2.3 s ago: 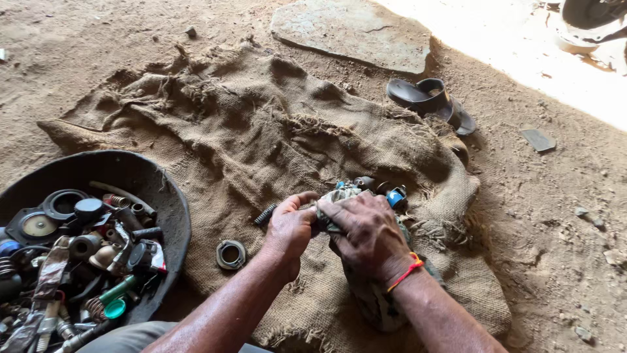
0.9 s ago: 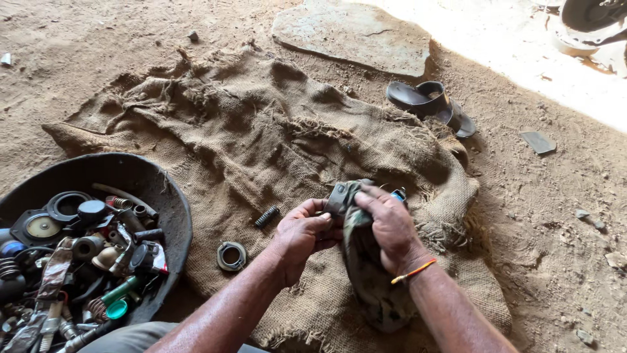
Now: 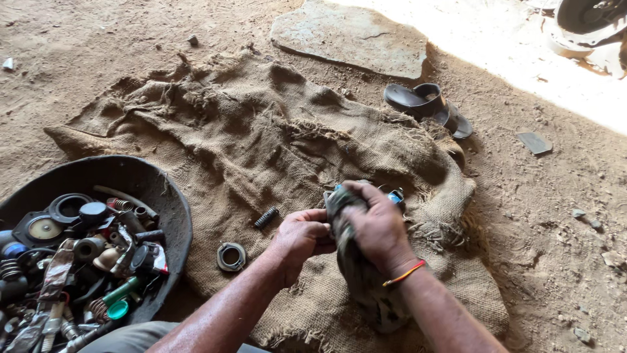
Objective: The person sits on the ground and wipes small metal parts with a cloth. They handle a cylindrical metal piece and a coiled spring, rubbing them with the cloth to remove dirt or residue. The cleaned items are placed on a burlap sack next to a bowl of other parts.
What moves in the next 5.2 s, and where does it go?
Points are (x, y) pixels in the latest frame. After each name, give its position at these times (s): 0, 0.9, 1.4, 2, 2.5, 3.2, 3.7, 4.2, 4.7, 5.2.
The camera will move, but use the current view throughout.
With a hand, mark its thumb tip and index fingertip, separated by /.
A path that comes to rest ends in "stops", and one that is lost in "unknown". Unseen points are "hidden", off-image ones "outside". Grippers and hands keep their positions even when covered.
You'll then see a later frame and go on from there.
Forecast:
green camouflage cloth: (362, 265) (366, 273) (363, 278) (372, 238) (369, 287) (368, 281) (377, 258) (381, 237) (362, 266) (367, 292)
flat metal bracket with holes: (328, 204) (316, 209) (316, 207) (320, 204) (319, 210) (328, 247) (325, 222) (311, 215) (320, 222) (318, 230)
left hand: (329, 228)/(341, 215) (320, 218)/(327, 213) (317, 218)/(323, 211) (301, 204)/(314, 210) (319, 216)/(328, 212) (341, 227)/(348, 231) (326, 217)/(330, 221) (312, 207)/(317, 215) (313, 210)/(325, 215) (324, 213)/(335, 214)
right hand: (349, 205)/(342, 193) (340, 230)/(342, 178) (333, 224)/(366, 158) (251, 343)/(252, 228) (335, 235)/(340, 211) (343, 211)/(338, 199) (373, 191)/(365, 184) (323, 246)/(315, 242) (351, 206)/(346, 200) (329, 217)/(329, 212)

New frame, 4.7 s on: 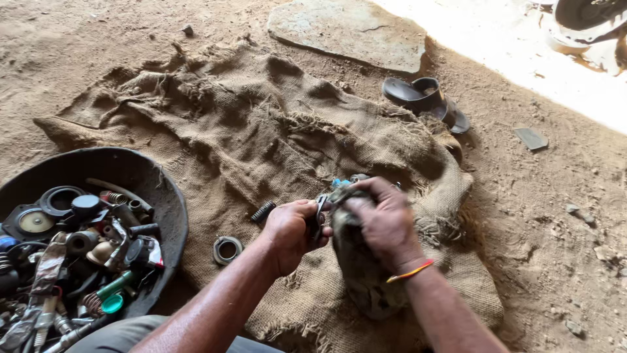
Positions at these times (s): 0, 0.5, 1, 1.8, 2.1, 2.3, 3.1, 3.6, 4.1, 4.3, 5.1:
green camouflage cloth: (362, 260) (367, 285) (350, 260) (342, 261) (395, 246) (401, 250) (400, 245) (372, 249) (434, 245) (461, 244) (442, 211)
flat metal bracket with holes: (319, 216) (317, 223) (315, 231) hidden hidden hidden hidden (348, 212) (329, 237) (327, 239) (288, 180)
left hand: (313, 204)/(325, 209) (324, 207)/(336, 207) (317, 207)/(326, 203) (312, 202)/(321, 200) (311, 205)/(315, 201) (311, 189)/(315, 201) (317, 210)/(330, 198) (330, 221)/(342, 207) (315, 236)/(326, 232) (312, 236)/(319, 229) (272, 177)/(270, 164)
right hand: (352, 199)/(347, 194) (329, 211)/(329, 206) (335, 205)/(331, 197) (323, 214)/(329, 203) (327, 225)/(328, 203) (331, 223)/(323, 204) (333, 214)/(329, 206) (384, 192)/(387, 188) unknown

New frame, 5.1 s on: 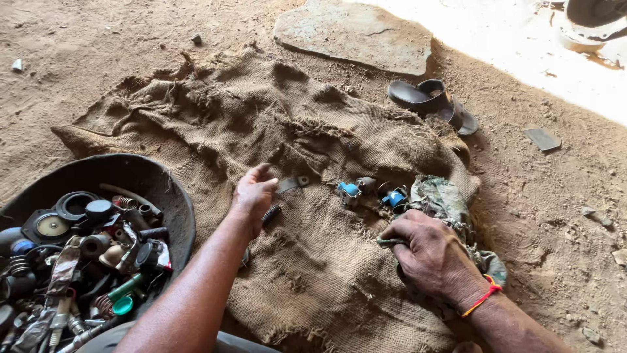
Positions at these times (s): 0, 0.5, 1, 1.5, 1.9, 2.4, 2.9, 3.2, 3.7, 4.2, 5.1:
green camouflage cloth: (446, 214) (450, 210) (337, 277) (344, 261) (367, 267) (352, 261) (355, 265) (355, 266) (358, 263) (344, 266) (354, 270)
dark coiled spring: (270, 214) (278, 201) (296, 211) (319, 224) (344, 239) (339, 231) (333, 223) (329, 218) hidden hidden hidden
left hand: (276, 181)/(274, 168) (281, 209)/(277, 203) (331, 220)/(337, 220) (340, 219)/(343, 216) (351, 243)/(360, 234) (331, 218)/(324, 204) (343, 231)/(339, 214) (348, 232)/(340, 204) (336, 199)/(347, 203) (321, 198)/(326, 199) (346, 220)/(351, 238)
right hand: (396, 244)/(389, 239) (402, 230)/(398, 228) (340, 241)/(334, 213) (357, 220)/(348, 209) (388, 221)/(386, 217) (362, 217)/(358, 200) (359, 218)/(351, 218) (359, 221)/(345, 220) (367, 211)/(349, 209) (357, 224)/(350, 208) (360, 218)/(353, 207)

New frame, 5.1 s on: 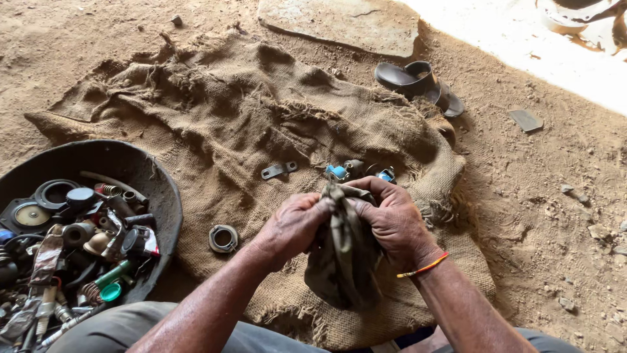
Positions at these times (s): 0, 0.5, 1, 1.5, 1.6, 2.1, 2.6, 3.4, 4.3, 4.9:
green camouflage cloth: (343, 250) (339, 253) (323, 241) (329, 256) (332, 253) (336, 243) (351, 232) (337, 240) stops
left hand: (334, 202)/(339, 219) (341, 225)/(341, 228) (307, 181)/(312, 185) (330, 198)/(335, 199) (326, 196)/(335, 196) (325, 205)/(322, 188) (301, 184)/(307, 178) (337, 216)/(345, 223) (333, 212)/(330, 203) (339, 214)/(343, 205)
right hand: (347, 199)/(341, 188) (349, 202)/(344, 199) (352, 204)/(351, 188) (333, 214)/(339, 212) (339, 209)/(345, 211) (347, 205)/(351, 203) (387, 186)/(387, 186) (343, 200)/(340, 198) (340, 207)/(339, 195) (352, 198)/(354, 197)

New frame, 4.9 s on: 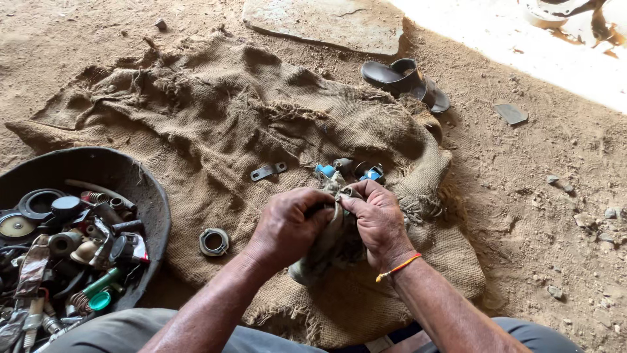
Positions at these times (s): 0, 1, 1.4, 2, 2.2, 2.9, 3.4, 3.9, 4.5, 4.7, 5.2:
green camouflage cloth: (328, 240) (340, 226) (337, 229) (363, 219) (373, 223) (342, 236) (340, 231) (343, 243) (337, 243) stops
dark coiled spring: hidden (282, 173) (284, 182) (340, 268) (338, 273) (295, 193) (296, 189) (311, 196) (309, 196) stops
left hand: (329, 211)/(333, 203) (264, 170)/(276, 163) (291, 182)/(293, 164) (333, 278)/(350, 264) (331, 285)/(347, 271) (304, 204)/(305, 192) (305, 195)/(306, 186) (320, 202)/(324, 191) (319, 200)/(323, 190) stops
right hand: (343, 195)/(344, 194) (376, 192)/(370, 180) (383, 194)/(383, 188) (404, 176)/(403, 180) (444, 176)/(442, 173) (329, 192)/(328, 179) (356, 151)/(356, 150) (344, 179)/(331, 173) (327, 191)/(326, 185) (327, 192)/(320, 187) (325, 197)/(327, 177)

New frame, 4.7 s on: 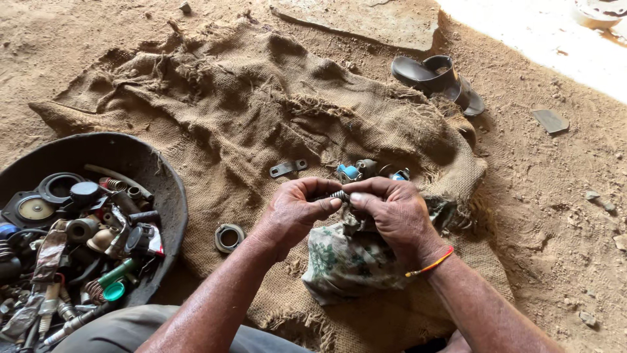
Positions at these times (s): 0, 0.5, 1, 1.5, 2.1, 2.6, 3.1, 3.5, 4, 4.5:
dark coiled spring: (330, 197) (328, 199) (336, 200) (334, 202) (335, 196) (336, 198) (339, 207) (326, 193) (331, 203) (331, 203)
left hand: (342, 202)/(345, 190) (342, 204)/(343, 191) (341, 201)/(344, 194) (333, 191)/(338, 194) (333, 195)/(336, 187) (329, 191)/(335, 187) (340, 207)/(342, 199) (341, 198)/(336, 179) (343, 213)/(343, 200) (345, 211)/(345, 197)
right hand: (352, 197)/(344, 191) (349, 202)/(352, 181) (353, 198)/(355, 183) (357, 197)/(353, 178) (349, 199)/(343, 192) (348, 200)/(346, 196) (351, 204)/(360, 193) (346, 200)/(343, 198) (354, 203)/(349, 198) (353, 202)/(352, 201)

